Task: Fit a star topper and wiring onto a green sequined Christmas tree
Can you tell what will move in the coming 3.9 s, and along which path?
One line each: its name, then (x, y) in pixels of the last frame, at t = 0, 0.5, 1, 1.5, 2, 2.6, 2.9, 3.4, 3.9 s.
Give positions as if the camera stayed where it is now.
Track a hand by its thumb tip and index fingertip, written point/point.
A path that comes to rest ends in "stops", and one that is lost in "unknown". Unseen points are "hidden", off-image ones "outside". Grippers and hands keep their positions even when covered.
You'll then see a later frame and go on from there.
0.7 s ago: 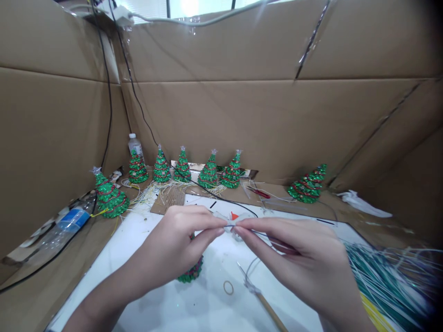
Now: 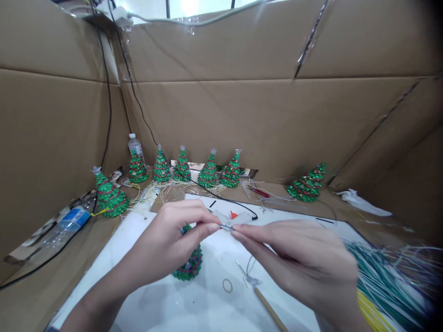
green sequined Christmas tree: (189, 260) (189, 260) (189, 260) (185, 252) (186, 254) (187, 258) (187, 260) (189, 263) (190, 264)
clear star topper with wire: (251, 279) (251, 296) (235, 284) (233, 278) (204, 236) (203, 263) (203, 269) (205, 278) (205, 287)
left hand: (218, 223)/(225, 235) (212, 229)/(219, 242) (188, 245)/(182, 210) (192, 257)/(176, 218) (192, 261)/(184, 233) (192, 271)/(185, 245) (193, 274)/(186, 249) (193, 276)/(188, 250) (193, 278)/(189, 253)
right hand: (240, 231)/(237, 238) (230, 234)/(221, 240) (233, 230)/(226, 240) (222, 225)/(218, 235) (215, 238)/(212, 245) (218, 263)/(215, 273) (216, 271)/(215, 284) (233, 292)/(212, 292) (230, 294)/(210, 296)

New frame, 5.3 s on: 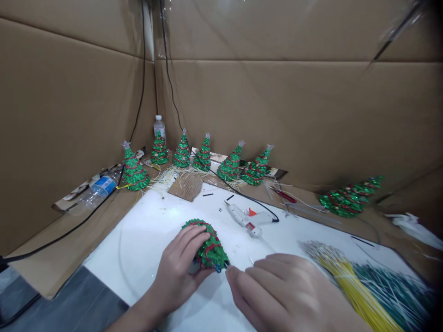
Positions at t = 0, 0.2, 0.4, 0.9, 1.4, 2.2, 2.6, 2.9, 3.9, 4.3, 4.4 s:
clear star topper with wire: (228, 267) (241, 279) (233, 268) (235, 268) (235, 267) (242, 277) (248, 290) (240, 256) (239, 283) (242, 282) (237, 280)
right hand: (237, 272)/(243, 299) (237, 265)/(240, 279) (245, 268)/(249, 293) (248, 270)/(253, 294) (245, 271)/(248, 292) (256, 271)/(245, 261) (248, 260)/(247, 277) (237, 258)/(233, 262) (240, 245)/(243, 254) (236, 244)/(235, 258) (233, 244)/(232, 256)

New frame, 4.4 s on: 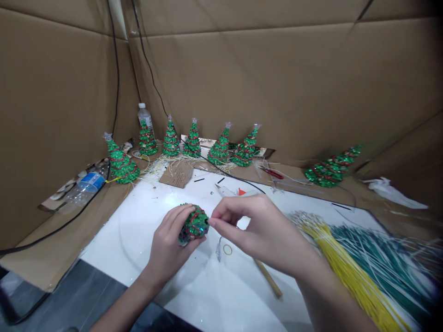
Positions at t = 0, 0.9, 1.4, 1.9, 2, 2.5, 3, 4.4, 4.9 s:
green sequined Christmas tree: (195, 224) (195, 223) (194, 221) (184, 210) (183, 209) (181, 206) (177, 206) (215, 195) (221, 186)
clear star topper with wire: (219, 250) (231, 244) (243, 247) (212, 256) (223, 262) (209, 222) (228, 224) (246, 206) (244, 207)
left hand: (200, 234)/(196, 211) (201, 231)/(195, 208) (199, 231)/(193, 210) (191, 222)/(184, 203) (190, 220)/(182, 201) (187, 216)/(181, 198) (183, 215)/(177, 196) (171, 216)/(155, 186) (205, 214)/(212, 205)
right hand: (215, 219)/(214, 230) (223, 218)/(224, 223) (228, 223)/(229, 233) (221, 232)/(220, 226) (218, 234)/(217, 231) (219, 228)/(225, 251) (220, 222)/(217, 233) (237, 156)/(243, 171) (236, 159)/(234, 164)

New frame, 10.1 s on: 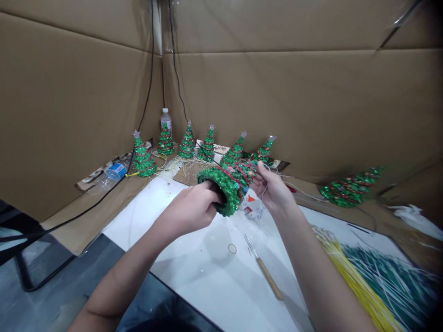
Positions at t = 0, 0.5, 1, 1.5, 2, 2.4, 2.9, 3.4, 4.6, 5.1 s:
green sequined Christmas tree: (226, 187) (226, 188) (225, 187) (221, 195) (212, 201) (209, 207) (208, 211) (202, 215) stops
clear star topper with wire: (254, 210) (255, 210) (258, 206) (259, 191) (254, 177) (245, 183) (238, 189) (232, 192) (214, 183) (213, 183)
left hand: (208, 206)/(222, 211) (213, 206)/(220, 209) (213, 203)/(214, 210) (187, 215)/(186, 221) (168, 225)/(165, 231) (161, 224)/(160, 229) (166, 223)/(164, 227) (167, 224)/(164, 228) (163, 229)/(159, 234) (160, 224)/(156, 229)
right hand: (253, 160)/(256, 167) (253, 160)/(256, 167) (254, 158)/(258, 169) (247, 166)/(254, 176) (236, 173)/(238, 179) (224, 186)/(230, 188) (219, 189)/(222, 192) (218, 194)/(220, 188) (213, 181)/(208, 184) (213, 179)/(208, 183)

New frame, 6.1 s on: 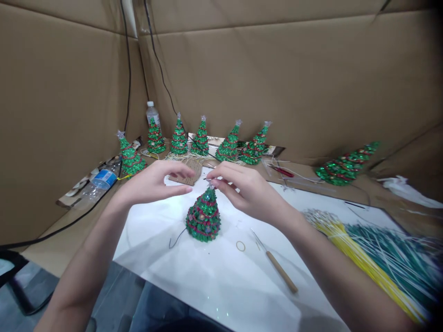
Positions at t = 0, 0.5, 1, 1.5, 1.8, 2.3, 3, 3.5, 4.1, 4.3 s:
white hot glue gun: (251, 203) (251, 203) (249, 194) (311, 166) outside hidden hidden hidden hidden hidden
left hand: (192, 190)/(196, 182) (219, 181)/(216, 185) (219, 182)/(213, 187) (216, 182)/(212, 187) (214, 183)/(209, 191) (211, 184)/(210, 189) (211, 187)/(207, 190) (212, 186)/(208, 189) stops
right hand: (213, 181)/(207, 182) (270, 190)/(263, 189) (267, 199)/(247, 190) (278, 174)/(280, 174) (311, 173)/(323, 183) (346, 172)/(333, 182) (395, 206)/(416, 203) (401, 197)/(396, 196) (382, 177)/(388, 184) (359, 178)/(382, 185)

